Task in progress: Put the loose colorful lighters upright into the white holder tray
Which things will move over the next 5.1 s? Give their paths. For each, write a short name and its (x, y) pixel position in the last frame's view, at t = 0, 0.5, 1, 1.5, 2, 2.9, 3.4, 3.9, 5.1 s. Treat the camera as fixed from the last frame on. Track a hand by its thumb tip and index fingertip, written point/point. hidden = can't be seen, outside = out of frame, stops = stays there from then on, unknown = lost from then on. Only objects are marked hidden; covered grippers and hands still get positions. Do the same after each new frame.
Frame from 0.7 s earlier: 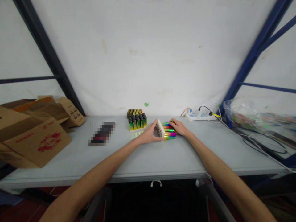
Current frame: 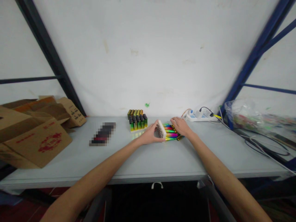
bunch of colorful lighters: (172, 133) (173, 133) (171, 132) (172, 132) (173, 132) (173, 130) (178, 132) stops
right hand: (170, 121)/(169, 123) (163, 126)/(159, 125) (167, 128)/(164, 127) (171, 125)/(168, 127) (168, 123)/(164, 125) (166, 129)/(162, 128) (162, 130)/(160, 129) (163, 129)/(163, 131) (162, 130)/(160, 129)

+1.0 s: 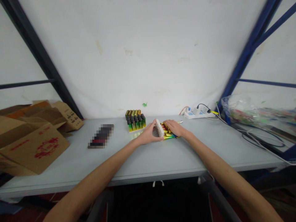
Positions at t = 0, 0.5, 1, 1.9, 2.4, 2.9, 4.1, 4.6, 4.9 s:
bunch of colorful lighters: (170, 131) (171, 130) (171, 130) (172, 129) (177, 130) (176, 130) (178, 130) stops
left hand: (163, 140)/(156, 119) (163, 140)/(157, 119) (163, 140)/(157, 119) (163, 140)/(157, 118) (163, 140)/(159, 119) (162, 140)/(158, 119) (160, 140)/(157, 121) (159, 139)/(154, 124) (158, 138)/(152, 126)
right hand: (165, 126)/(163, 126) (169, 123)/(167, 126) (166, 122)/(163, 124) (165, 128)/(161, 127) (161, 128)/(159, 128) (161, 128)/(162, 130) (160, 129)/(158, 128) stops

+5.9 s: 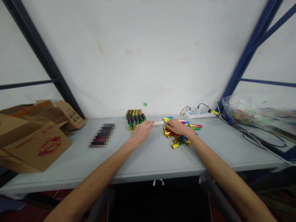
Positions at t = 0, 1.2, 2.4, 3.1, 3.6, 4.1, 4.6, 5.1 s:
white holder tray: (158, 123) (151, 120) stops
white holder tray: (135, 130) (135, 130) (146, 144) (151, 141) (153, 138) (155, 130) (156, 130) (158, 131)
bunch of colorful lighters: (136, 120) (136, 120) (144, 133) (151, 130) (154, 128) (160, 125) (161, 125) (165, 128)
left hand: (153, 126)/(155, 124) (141, 122)/(136, 113) (139, 137)/(146, 124) (146, 131)/(146, 128) (149, 133)/(150, 123) (163, 138)/(155, 117) (162, 137)/(158, 117) (165, 138)/(160, 119)
right hand: (165, 125)/(168, 129) (164, 126)/(165, 127) (160, 129)/(161, 130) (150, 132)/(147, 124) (158, 125)/(154, 121) (166, 122)/(160, 119) (162, 118)/(160, 117) (160, 120)/(161, 114)

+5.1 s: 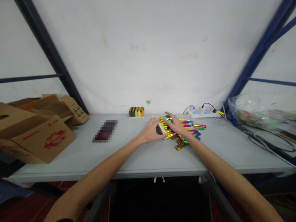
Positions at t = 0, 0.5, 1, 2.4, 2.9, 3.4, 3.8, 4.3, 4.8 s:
right hand: (163, 118)/(163, 113) (165, 119)/(162, 117) (167, 119)/(164, 117) (171, 116)/(171, 115) (172, 115)/(171, 115) (175, 115)/(174, 115) (178, 114)/(177, 116) (176, 115)/(177, 118) (179, 108)/(178, 112)

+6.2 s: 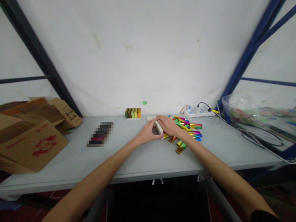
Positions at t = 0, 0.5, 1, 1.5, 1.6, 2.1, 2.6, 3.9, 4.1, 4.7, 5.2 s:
white holder tray: (159, 128) (158, 127) (158, 128) (158, 127) (158, 128) (158, 128) (158, 128) (159, 127) (159, 127) (156, 128) (152, 128)
left hand: (164, 136)/(158, 118) (164, 136)/(159, 118) (163, 136)/(159, 118) (163, 136)/(159, 118) (163, 136)/(159, 118) (163, 136)/(159, 118) (163, 136)/(159, 118) (163, 134)/(158, 117) (163, 135)/(159, 118) (158, 136)/(157, 120) (154, 136)/(153, 121)
right hand: (160, 121)/(156, 117) (163, 125)/(161, 124) (166, 121)/(164, 121) (160, 127)/(156, 123) (160, 126)/(157, 124) (166, 121)/(164, 121) (160, 127)/(158, 126) (160, 130)/(158, 127) (160, 132)/(157, 128) (161, 127)/(159, 126) (158, 131)/(157, 133)

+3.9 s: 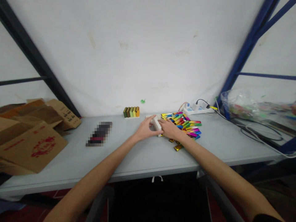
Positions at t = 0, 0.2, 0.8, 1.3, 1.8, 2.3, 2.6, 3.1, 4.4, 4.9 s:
white holder tray: (149, 117) (149, 117) (149, 117) (149, 117) (149, 117) (149, 117) (149, 117) (154, 119) (143, 129) (143, 130)
white holder tray: (157, 125) (157, 125) (154, 127) (150, 127) (135, 123) (136, 126) (138, 121) (132, 120) stops
left hand: (162, 133)/(157, 116) (162, 133)/(158, 116) (157, 134)/(155, 118) (153, 134)/(152, 120) (141, 128)/(133, 119) (137, 131)/(131, 125) (137, 124)/(132, 121) (152, 125)/(152, 123) (139, 136)/(139, 131) (139, 138)/(142, 130)
right hand: (159, 128)/(157, 126) (159, 130)/(156, 126) (160, 126)/(158, 125) (157, 130)/(156, 131) (160, 122)/(160, 122) (167, 118)/(166, 115) (167, 116)/(165, 113) (166, 114)/(165, 115) (177, 111)/(177, 111) (173, 112)/(174, 114)

